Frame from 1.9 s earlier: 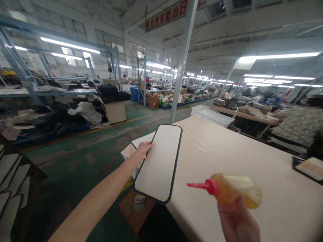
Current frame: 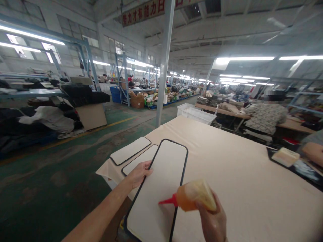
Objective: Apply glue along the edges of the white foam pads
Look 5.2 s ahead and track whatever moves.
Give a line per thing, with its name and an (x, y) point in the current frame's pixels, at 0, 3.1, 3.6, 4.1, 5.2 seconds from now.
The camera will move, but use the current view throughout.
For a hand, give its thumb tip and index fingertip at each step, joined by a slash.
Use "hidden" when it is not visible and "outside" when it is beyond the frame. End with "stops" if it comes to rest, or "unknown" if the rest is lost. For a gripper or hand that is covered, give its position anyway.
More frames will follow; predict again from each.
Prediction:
white foam pad with dark edging: (159, 188) (160, 186) (171, 169) stops
left hand: (158, 172)/(162, 163) (158, 180)/(162, 172) outside/(268, 234) outside outside

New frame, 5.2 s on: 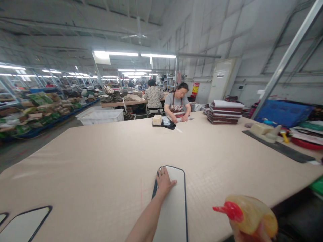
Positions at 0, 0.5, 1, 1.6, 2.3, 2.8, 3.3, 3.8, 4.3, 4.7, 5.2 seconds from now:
glue squeeze bottle with red nozzle: hidden hidden (220, 191) (193, 169) (44, 190) outside outside (15, 227) (41, 215) (58, 207) (43, 225)
white foam pad with dark edging: (173, 203) (165, 204) (156, 212) (100, 212) hidden hidden hidden hidden hidden hidden hidden
left hand: (175, 183)/(164, 168) (160, 181)/(157, 171) (143, 192)/(136, 182) (93, 191)/(100, 181) unknown

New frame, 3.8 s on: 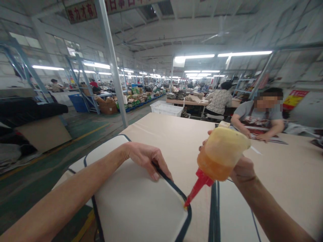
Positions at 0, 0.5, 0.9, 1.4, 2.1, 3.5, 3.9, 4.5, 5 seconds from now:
glue squeeze bottle with red nozzle: (221, 156) (226, 157) (229, 158) (224, 163) (224, 169) (206, 158) (197, 158) (191, 163) (189, 167)
white foam pad with dark edging: (135, 200) (128, 192) (124, 191) (119, 198) (121, 191) (137, 185) (130, 189) (131, 188) (134, 184)
left hand: (159, 186)/(175, 183) (152, 167)/(164, 165) (148, 163)/(159, 161) (144, 165)/(155, 160) (141, 160)/(150, 156) (139, 154)/(141, 154) (134, 154)/(133, 156) (136, 151)/(135, 154) (136, 148)/(135, 151)

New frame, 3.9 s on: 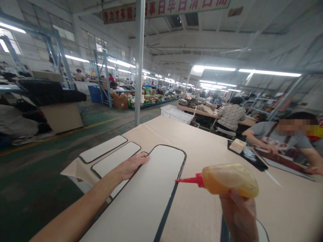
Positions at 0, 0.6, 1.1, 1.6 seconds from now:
glue squeeze bottle with red nozzle: (227, 180) (218, 183) (216, 187) (221, 193)
white foam pad with dark edging: (144, 196) (143, 194) (147, 190) (149, 187)
left hand: (153, 158)/(150, 160) (152, 155)/(150, 157) (153, 151)/(151, 154) (153, 149)/(151, 150)
right hand: (231, 183)/(233, 173) (223, 185)/(223, 172) (222, 190)/(221, 176) (226, 197)/(223, 181)

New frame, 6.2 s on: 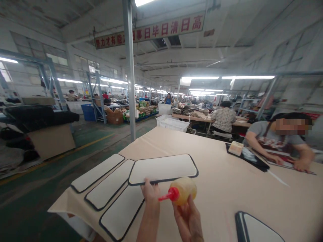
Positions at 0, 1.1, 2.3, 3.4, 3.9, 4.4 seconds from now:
glue squeeze bottle with red nozzle: (182, 192) (202, 224) (225, 170) (213, 184) (205, 187) (197, 192)
white foam pad with dark edging: hidden (157, 210) (134, 209) (138, 206) (135, 204) (132, 203)
right hand: (191, 193)/(183, 189) (215, 215)/(198, 211) (231, 174)/(233, 160) (216, 185)/(220, 173) (207, 190)/(210, 174) (201, 195)/(202, 181)

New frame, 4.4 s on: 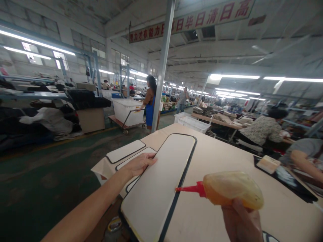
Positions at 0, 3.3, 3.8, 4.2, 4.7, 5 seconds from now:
glue squeeze bottle with red nozzle: (230, 190) hidden hidden hidden outside hidden
white foam pad with dark edging: (163, 182) (191, 181) (184, 191) (180, 206) (182, 193) (182, 193)
left hand: (161, 161)/(165, 157) (193, 167)/(193, 157) (178, 179)/(185, 171) (171, 192)/(175, 183) outside/(238, 223) outside

